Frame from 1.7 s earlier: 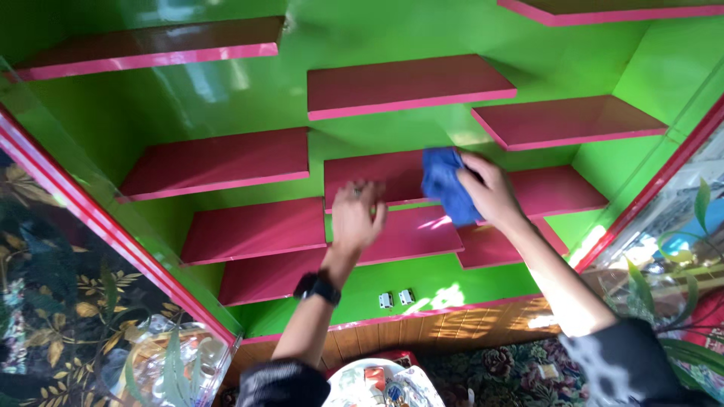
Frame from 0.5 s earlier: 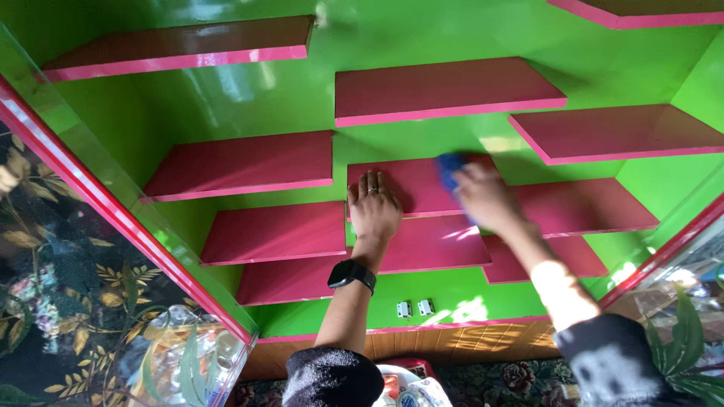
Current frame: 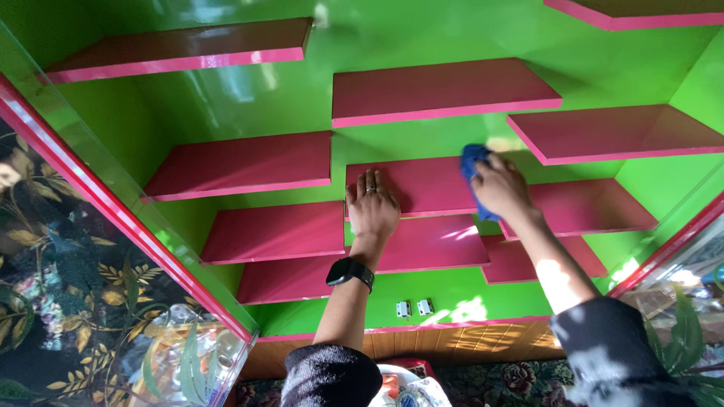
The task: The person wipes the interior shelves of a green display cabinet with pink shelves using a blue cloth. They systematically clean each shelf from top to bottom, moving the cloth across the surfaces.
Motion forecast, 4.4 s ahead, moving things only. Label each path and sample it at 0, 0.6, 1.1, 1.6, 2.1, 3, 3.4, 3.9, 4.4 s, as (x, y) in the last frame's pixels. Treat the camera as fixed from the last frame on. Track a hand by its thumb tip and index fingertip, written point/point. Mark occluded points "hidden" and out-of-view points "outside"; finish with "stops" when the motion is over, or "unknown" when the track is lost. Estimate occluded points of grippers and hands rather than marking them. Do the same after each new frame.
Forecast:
blue cloth: (475, 170) (433, 174) (441, 169) (419, 163) (391, 198) (400, 170) (469, 173) (506, 83) (414, 58)
left hand: (387, 192)/(374, 170) (387, 193)/(375, 173) (389, 192)/(376, 171) (372, 248)/(373, 241) (373, 243)/(365, 223) (372, 215)/(371, 179) (372, 217)/(374, 180) (400, 155)/(408, 115) (386, 86)/(356, 50)
right hand: (460, 186)/(461, 172) (453, 184)/(453, 173) (445, 182)/(444, 172) (410, 175)/(412, 164) (407, 222)/(403, 201) (412, 182)/(410, 173) (470, 185)/(476, 179) (511, 86)/(517, 65) (420, 71)/(425, 64)

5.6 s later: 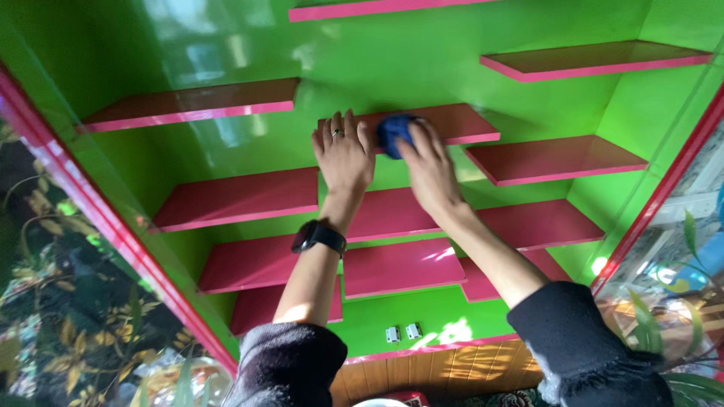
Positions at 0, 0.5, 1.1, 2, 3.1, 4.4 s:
blue cloth: (394, 133) (376, 104) (449, 109) (317, 144) (450, 98) (425, 104)
left hand: (361, 125)/(344, 105) (378, 125)/(353, 80) (443, 117)/(446, 106) (342, 139)/(342, 140) (441, 108)/(439, 102) (424, 113)/(417, 112)
right hand: (417, 157)/(407, 132) (421, 117)/(406, 103) (460, 121)/(464, 120) (465, 116)/(468, 105) (468, 122)/(470, 112) (471, 124)/(472, 117)

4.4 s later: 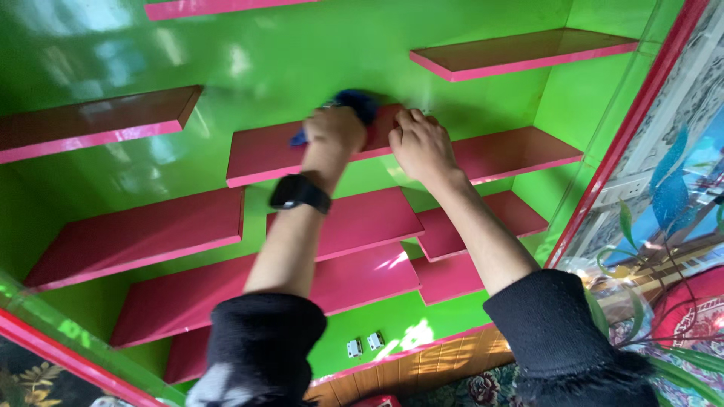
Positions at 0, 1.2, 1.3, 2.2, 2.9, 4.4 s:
blue cloth: (352, 109) (272, 125) (297, 87) (291, 132) (353, 142) (469, 143)
left hand: (351, 120)/(345, 118) (275, 130)/(271, 104) (296, 124)/(307, 104) (275, 151)/(270, 153) stops
right hand: (401, 128)/(402, 120) (318, 142)/(319, 94) (314, 130)/(316, 86) (304, 133)/(300, 121) (375, 140)/(369, 125) (469, 150)/(475, 128)

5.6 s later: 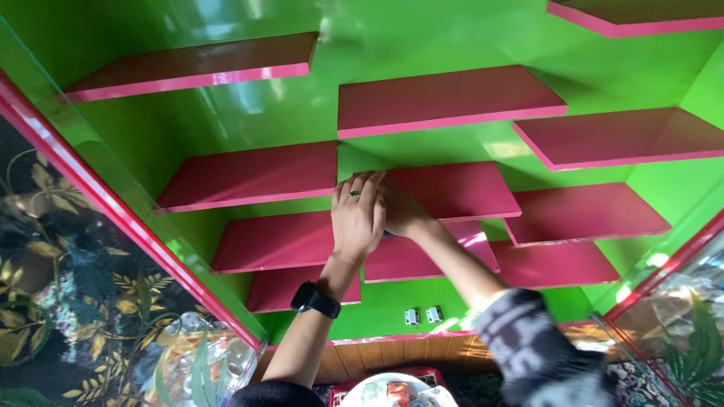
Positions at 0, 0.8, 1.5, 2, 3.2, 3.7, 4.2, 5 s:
blue cloth: (387, 233) (485, 113) (516, 116) (451, 76) (438, 193) (390, 211) (395, 206) (378, 255)
left hand: (379, 199)/(378, 170) (396, 219)/(370, 193) (396, 218)/(370, 192) (402, 217)/(374, 188) (402, 214)/(376, 183) (399, 213)/(376, 180) (393, 225)/(377, 187) (375, 313)/(369, 275)
right hand: (368, 213)/(364, 197) (495, 145)/(495, 109) (535, 133)/(522, 96) (433, 79)/(457, 56) (456, 201)/(452, 190) (401, 207)/(397, 203) (407, 213)/(411, 204) (392, 265)/(389, 258)

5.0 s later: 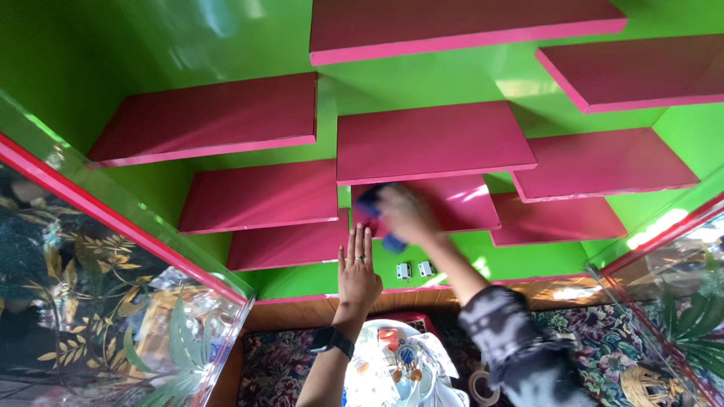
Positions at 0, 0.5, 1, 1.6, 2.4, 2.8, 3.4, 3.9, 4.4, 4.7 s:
blue cloth: (373, 207) (369, 219) (466, 243) (431, 274) (442, 230) (359, 206) (409, 200) (421, 255) (462, 113) (446, 128)
left hand: (372, 268)/(364, 229) (370, 269)/(365, 230) (372, 273)/(366, 233) (367, 278)/(361, 238) (371, 273)/(364, 233) (373, 275)/(365, 233) (371, 276)/(365, 231) (384, 251)/(388, 221) (378, 196)/(373, 140) (379, 196)/(375, 138)
right hand: (389, 217)/(385, 209) (388, 235)/(386, 224) (478, 227)/(469, 219) (423, 267)/(422, 258) (451, 238)/(454, 219) (377, 217)/(379, 204) (421, 207)/(423, 196) (439, 229)/(434, 222) (441, 126)/(458, 107) (444, 141)/(444, 121)

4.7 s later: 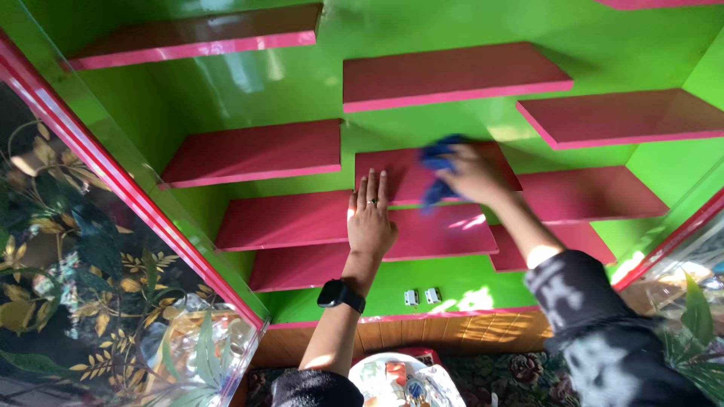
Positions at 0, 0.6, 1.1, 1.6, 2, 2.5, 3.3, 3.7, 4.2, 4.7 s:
blue cloth: (440, 164) (463, 154) (428, 179) (438, 176) (416, 184) (422, 191) (353, 83) (537, 76) (398, 47) (533, 49)
left hand: (382, 219)/(380, 170) (383, 221)/(378, 173) (384, 222)/(377, 174) (382, 220)/(376, 173) (386, 219)/(373, 174) (382, 208)/(375, 164) (387, 139)/(402, 84) (397, 96)/(401, 34) (407, 102)/(406, 70) (402, 101)/(401, 70)
right hand: (438, 175)/(438, 158) (444, 170)/(460, 152) (448, 188)/(448, 173) (451, 178)/(454, 166) (432, 198)/(433, 178) (447, 198)/(427, 183) (392, 102)/(377, 81) (564, 75)/(532, 61) (417, 57)/(418, 48) (531, 45)/(530, 57)

